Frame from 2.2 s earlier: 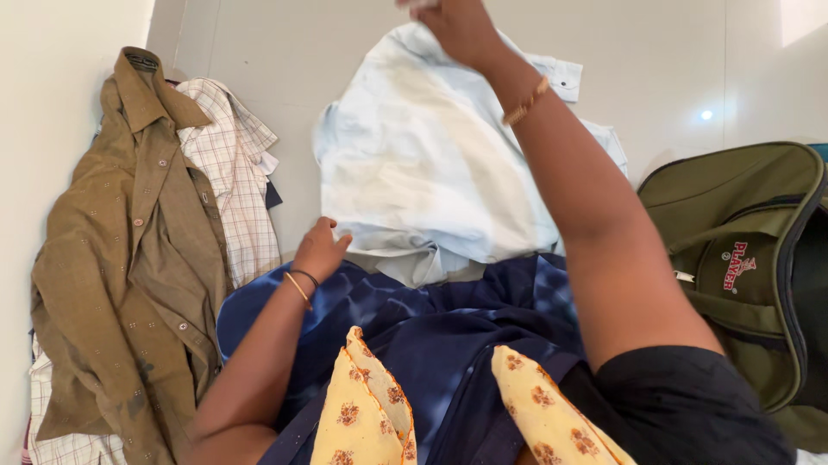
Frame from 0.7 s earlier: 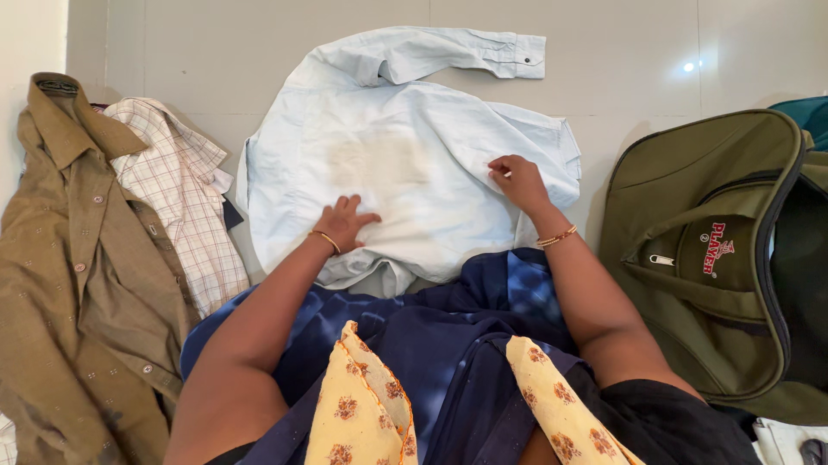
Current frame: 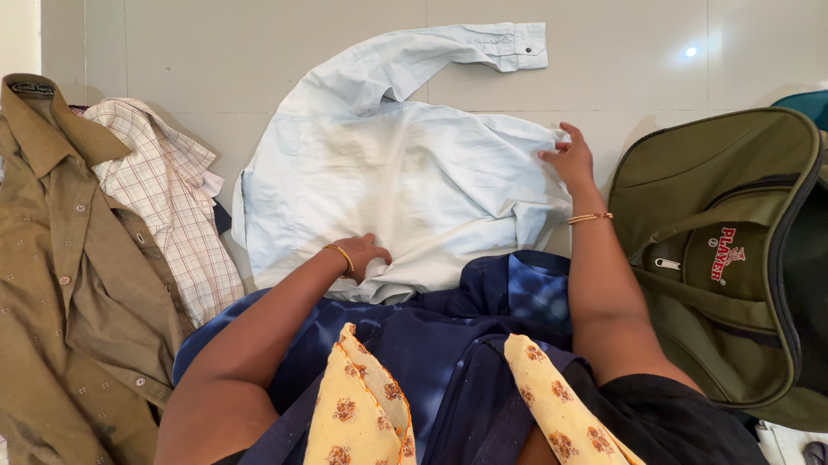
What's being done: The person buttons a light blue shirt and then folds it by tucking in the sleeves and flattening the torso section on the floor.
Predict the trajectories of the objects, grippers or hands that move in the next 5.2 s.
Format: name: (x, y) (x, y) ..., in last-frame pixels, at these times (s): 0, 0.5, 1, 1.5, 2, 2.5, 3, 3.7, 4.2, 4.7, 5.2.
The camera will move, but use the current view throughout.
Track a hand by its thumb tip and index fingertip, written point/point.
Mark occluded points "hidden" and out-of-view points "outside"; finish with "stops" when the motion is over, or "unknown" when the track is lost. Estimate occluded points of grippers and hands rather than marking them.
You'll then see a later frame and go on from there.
light blue shirt: (404, 191) (407, 187) (415, 184) (414, 170) (414, 172) (410, 157) (404, 141) (409, 141) (408, 145) (412, 129) (402, 105)
left hand: (353, 282)/(389, 263) (359, 282)/(389, 261) (397, 177)/(396, 167) (385, 88)/(370, 60) (366, 118)/(353, 100) (359, 96)/(331, 68) (368, 107)/(343, 66) (398, 142)/(383, 111) unknown
right hand: (539, 157)/(564, 126) (570, 112)/(576, 107) (528, 114)/(534, 96) (486, 135)/(490, 106) (497, 120)/(506, 100) (492, 103)/(505, 72) (519, 77)/(517, 62) (563, 143)/(570, 149) (603, 126)/(608, 124) (490, 118)/(494, 94) (490, 81)/(492, 63)

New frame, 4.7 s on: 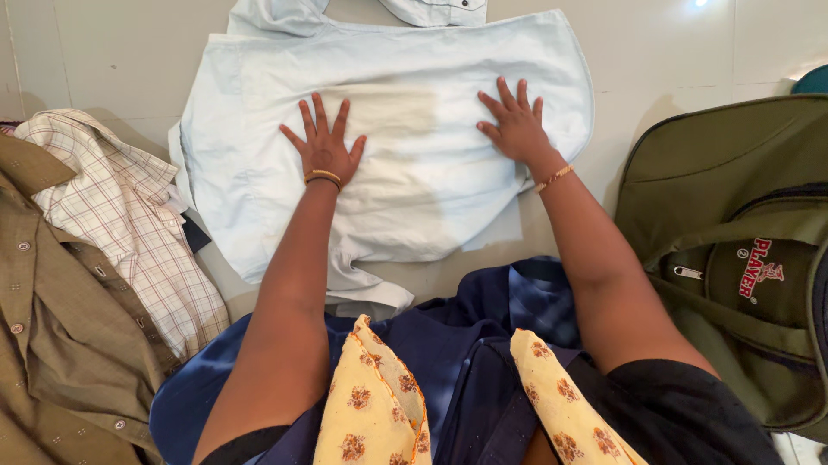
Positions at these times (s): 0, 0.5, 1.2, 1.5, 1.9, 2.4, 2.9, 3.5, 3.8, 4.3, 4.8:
light blue shirt: (388, 139) (376, 108) (376, 122) (375, 120) (381, 113) (386, 110) (384, 126) (389, 140) (385, 135) (379, 131) (369, 135)
left hand: (364, 136)/(344, 99) (349, 97)/(335, 64) (343, 218)/(336, 201) (315, 214)/(315, 208) (317, 186)/(304, 213) (320, 182)/(301, 208) (323, 203)/(303, 216) (363, 258)/(364, 233) (414, 270)/(414, 244) (409, 246)/(395, 165) (406, 249)/(391, 167)
right hand: (476, 126)/(480, 95) (476, 78)/(477, 53) (494, 169)/(499, 156) (491, 167)/(496, 154) (450, 193)/(469, 170) (457, 157)/(469, 131) (573, 148)/(563, 148) (552, 178)/(575, 170) (555, 169)/(566, 172) (555, 151)/(563, 154) (531, 142)/(535, 137)

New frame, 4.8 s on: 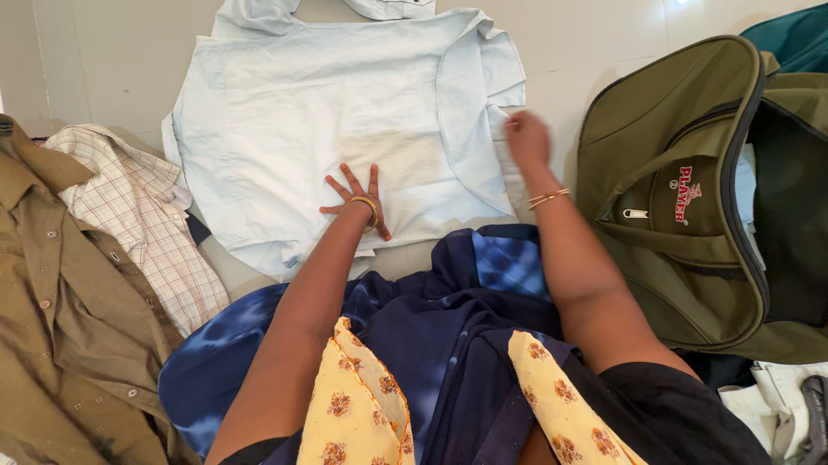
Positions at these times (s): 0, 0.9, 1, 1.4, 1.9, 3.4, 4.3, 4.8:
light blue shirt: (349, 136) (350, 135) (350, 135) (344, 136) (346, 139) (352, 138) (370, 146) (378, 149)
right hand: (505, 128)/(508, 123) (534, 117)/(540, 111) (531, 105)/(536, 107) (517, 97)/(524, 100) (531, 108)/(549, 89) (535, 99)/(572, 72) (478, 109)/(500, 79) (457, 102)/(473, 64)

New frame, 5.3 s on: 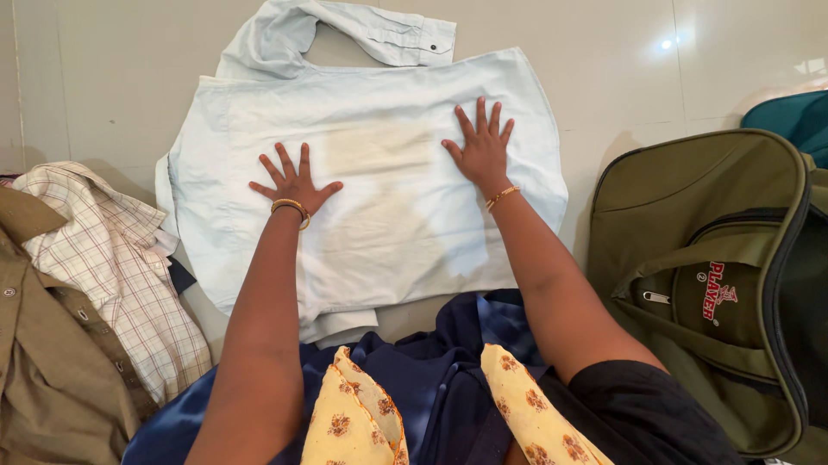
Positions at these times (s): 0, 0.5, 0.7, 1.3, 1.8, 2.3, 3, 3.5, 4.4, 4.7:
light blue shirt: (365, 187) (363, 173) (361, 164) (364, 167) (363, 177) (355, 169) (357, 169) (359, 168) (357, 160) (351, 160)
left hand: (343, 187)/(304, 144) (340, 174)/(300, 135) (334, 158)/(294, 120) (324, 144)/(284, 110) (370, 203)/(354, 170) (365, 196)/(350, 163) (367, 197)/(353, 164) (366, 198)/(352, 165) (365, 187)/(352, 153) (364, 185)/(349, 151)
right hand: (442, 142)/(458, 107) (441, 121)/(456, 86) (439, 109)/(455, 74) (446, 116)/(466, 82) (395, 201)/(397, 163) (555, 152)/(579, 136) (532, 104)/(550, 80) (399, 191)/(404, 147) (449, 160)/(455, 125) (393, 180)/(398, 139)

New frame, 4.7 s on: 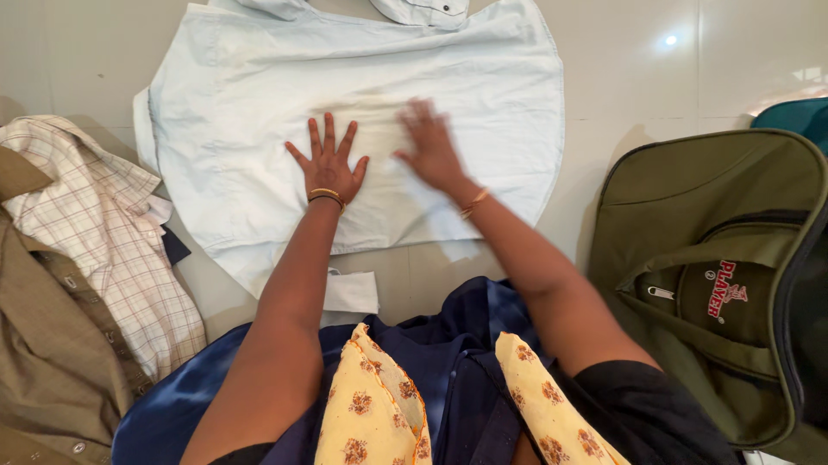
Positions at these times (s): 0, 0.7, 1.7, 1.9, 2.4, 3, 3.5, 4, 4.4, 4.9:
light blue shirt: (354, 132) (353, 129) (356, 139) (355, 141) (360, 143) (366, 156) (363, 155) (361, 146) stops
left hand: (366, 159)/(353, 123) (364, 153)/(350, 117) (329, 229)/(304, 216) (266, 248)/(237, 239) (318, 266)/(294, 265) (261, 283)/(252, 274) (230, 262)/(232, 251) (212, 199)/(212, 194) (214, 188)/(214, 185) (212, 179)/(192, 155)
right hand: (397, 155)/(404, 113) (511, 182)/(539, 149) (477, 240)/(477, 224) (490, 244)/(489, 225) (499, 252)/(496, 233) (507, 244)/(506, 240) (510, 220)/(510, 211) (517, 175)/(520, 173) (512, 167)/(517, 161) (509, 169)/(518, 154)

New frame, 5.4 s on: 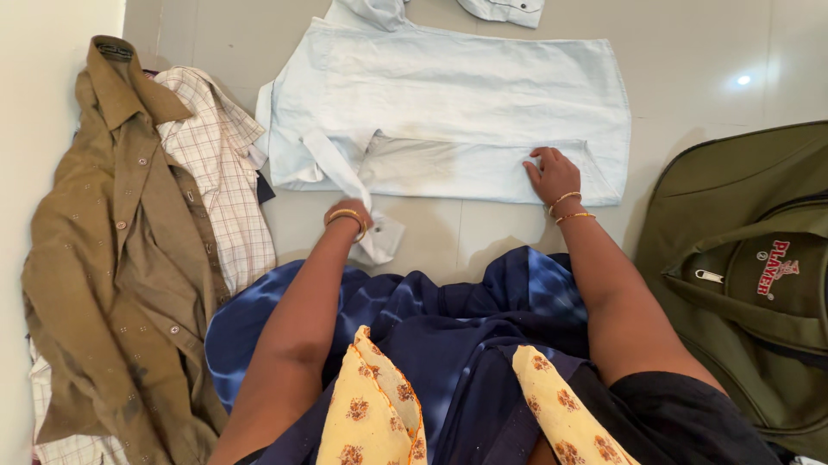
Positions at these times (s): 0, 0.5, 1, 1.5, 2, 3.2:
left hand: (372, 219)/(358, 214) (332, 66)/(329, 63) (307, 146)/(297, 147) (325, 122)/(293, 117) (308, 94)/(294, 110) (288, 174)/(281, 174)
right hand: (526, 165)/(533, 159) (532, 158)/(536, 157) (563, 150)/(570, 139) (582, 151)/(595, 141) (589, 149)/(604, 145) (599, 174)/(620, 155)

